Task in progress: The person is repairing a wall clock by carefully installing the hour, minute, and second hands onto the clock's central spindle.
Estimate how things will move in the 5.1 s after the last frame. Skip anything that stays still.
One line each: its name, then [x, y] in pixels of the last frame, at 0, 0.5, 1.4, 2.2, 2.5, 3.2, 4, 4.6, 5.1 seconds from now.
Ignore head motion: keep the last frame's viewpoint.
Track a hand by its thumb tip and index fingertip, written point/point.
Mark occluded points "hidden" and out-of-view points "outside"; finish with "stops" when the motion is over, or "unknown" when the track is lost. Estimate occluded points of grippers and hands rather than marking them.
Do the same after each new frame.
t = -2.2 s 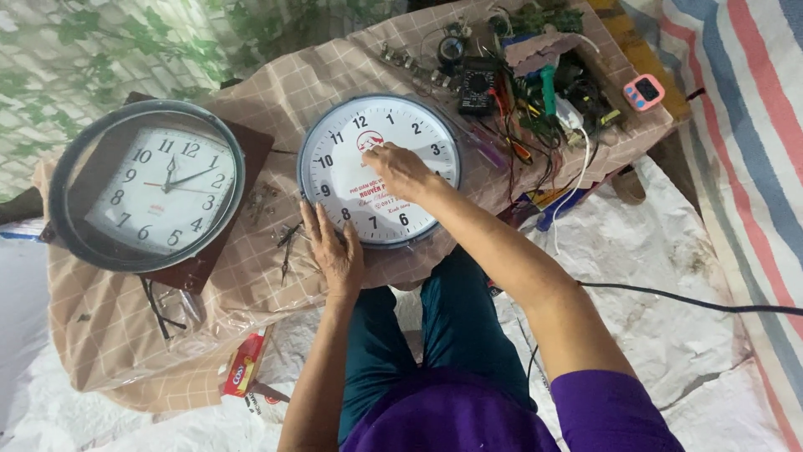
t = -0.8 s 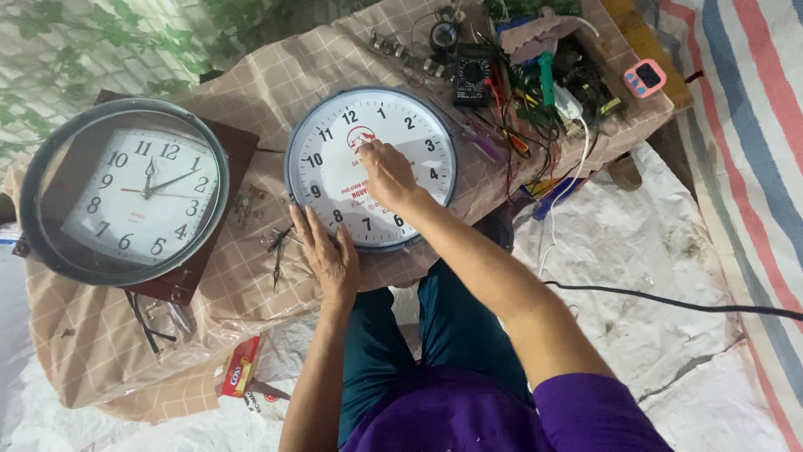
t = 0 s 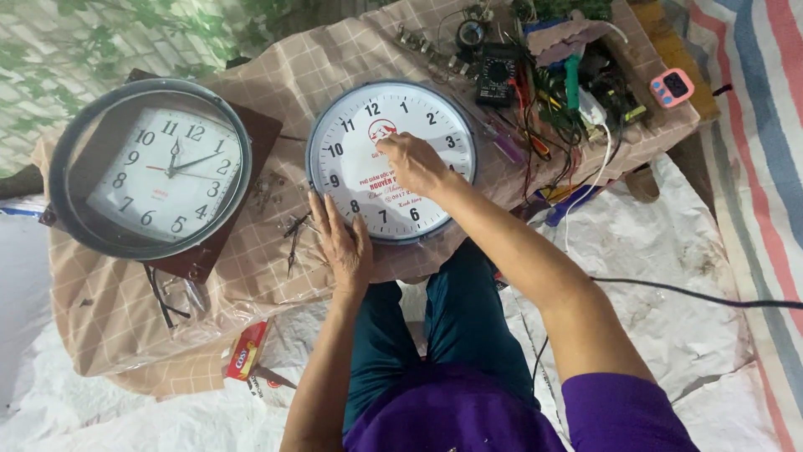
right hand: [392, 150]/[374, 148] [397, 150]/[385, 134] [392, 154]/[382, 139] [391, 152]/[374, 142] [394, 157]/[385, 138] [394, 156]/[380, 145] [382, 152]/[367, 143] [390, 152]/[367, 139] [392, 157]/[373, 146]

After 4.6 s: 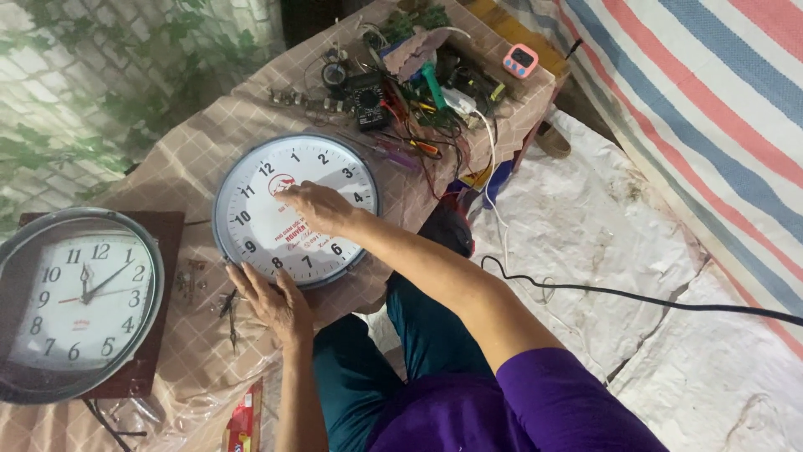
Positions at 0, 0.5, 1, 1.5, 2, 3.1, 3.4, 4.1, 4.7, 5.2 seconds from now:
left hand: [283, 271]/[244, 262] [287, 278]/[247, 268] [280, 281]/[241, 272] [280, 278]/[241, 268] [278, 280]/[237, 270] [276, 279]/[237, 269] [273, 281]/[236, 271] stops

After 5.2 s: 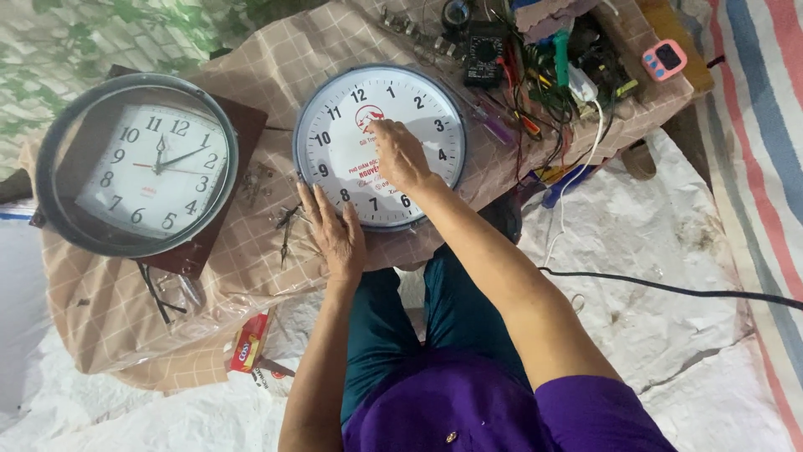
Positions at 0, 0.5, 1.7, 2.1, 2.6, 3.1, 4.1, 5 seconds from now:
short black clock hand: [287, 216] [287, 216] [287, 216] [287, 216] [291, 215] [376, 160] [397, 143] [393, 147]
left hand: [349, 206]/[317, 184] [337, 207]/[309, 184] [333, 237]/[338, 241] [349, 234]/[348, 232] [288, 234]/[282, 233] [356, 173]/[357, 173] [372, 148]/[378, 143] [382, 147]/[378, 144]
right hand: [382, 140]/[368, 127] [399, 187]/[392, 147] [377, 231]/[372, 221] [392, 211]/[380, 220] [421, 211]/[405, 203] [441, 216]/[424, 208] [443, 224]/[428, 218] [409, 157]/[403, 145]

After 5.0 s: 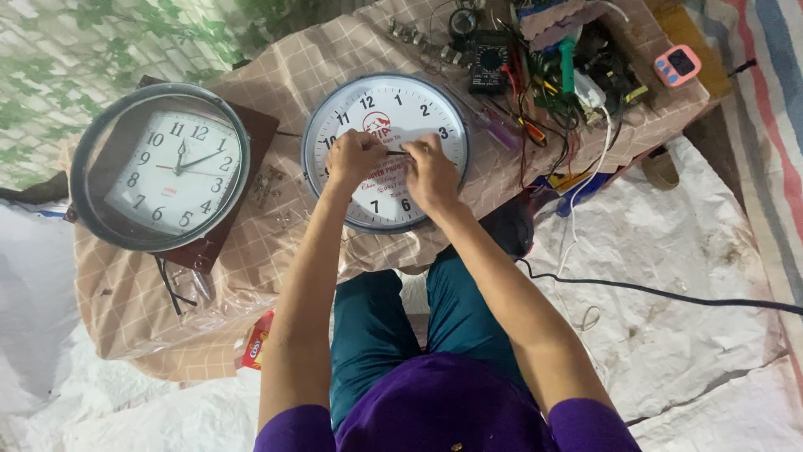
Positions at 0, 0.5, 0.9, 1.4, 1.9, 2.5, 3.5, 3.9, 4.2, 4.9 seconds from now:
right hand: [409, 162]/[404, 150] [400, 154]/[398, 148] [396, 151]/[395, 145] [397, 153]/[393, 148] [394, 150]/[388, 146] [397, 144]/[387, 142] [392, 140]/[389, 139] [395, 140]/[389, 139] [392, 145]/[386, 143] [396, 141]/[391, 139]

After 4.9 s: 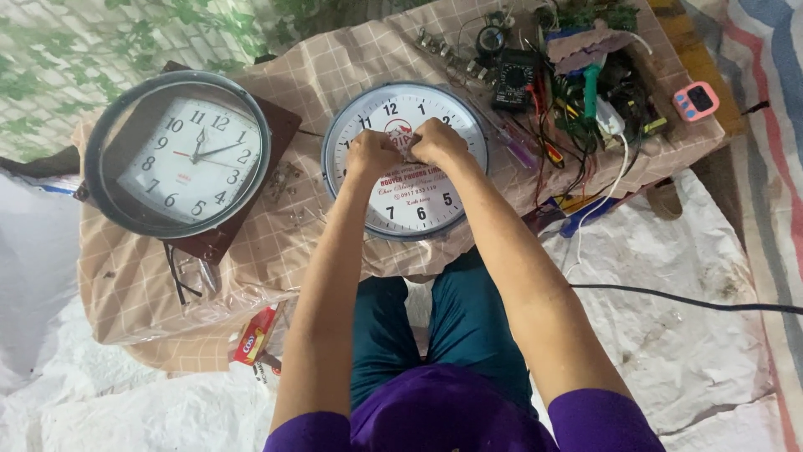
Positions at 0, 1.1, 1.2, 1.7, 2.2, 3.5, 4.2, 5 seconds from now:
right hand: [419, 150]/[413, 147] [421, 155]/[411, 142] [423, 152]/[409, 141] [422, 158]/[413, 146] [424, 155]/[408, 146] [417, 157]/[413, 150] [423, 168]/[407, 126] [416, 175]/[409, 171]

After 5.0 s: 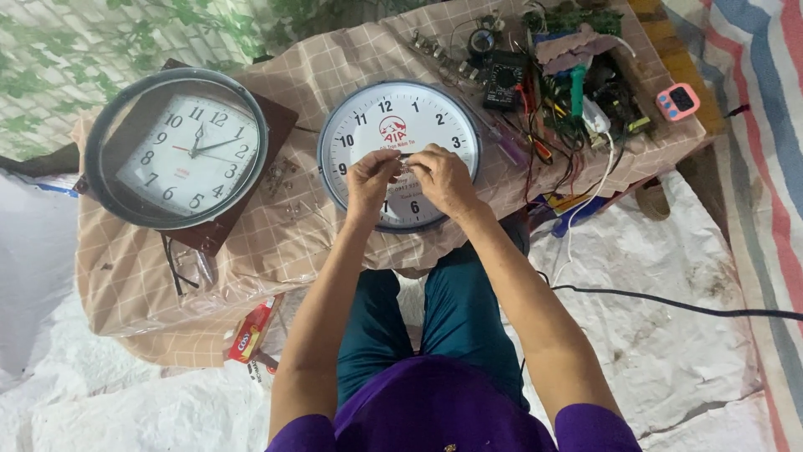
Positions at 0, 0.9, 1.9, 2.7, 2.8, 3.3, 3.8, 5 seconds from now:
short black clock hand: [403, 157] [400, 156] hidden hidden hidden hidden hidden [412, 135]
left hand: [397, 163]/[398, 153] [389, 167]/[392, 160] [389, 162]/[392, 158] [390, 160]/[389, 158] [390, 159]/[389, 157] [384, 155]/[385, 158] [385, 159]/[392, 157] [391, 157]/[380, 157]

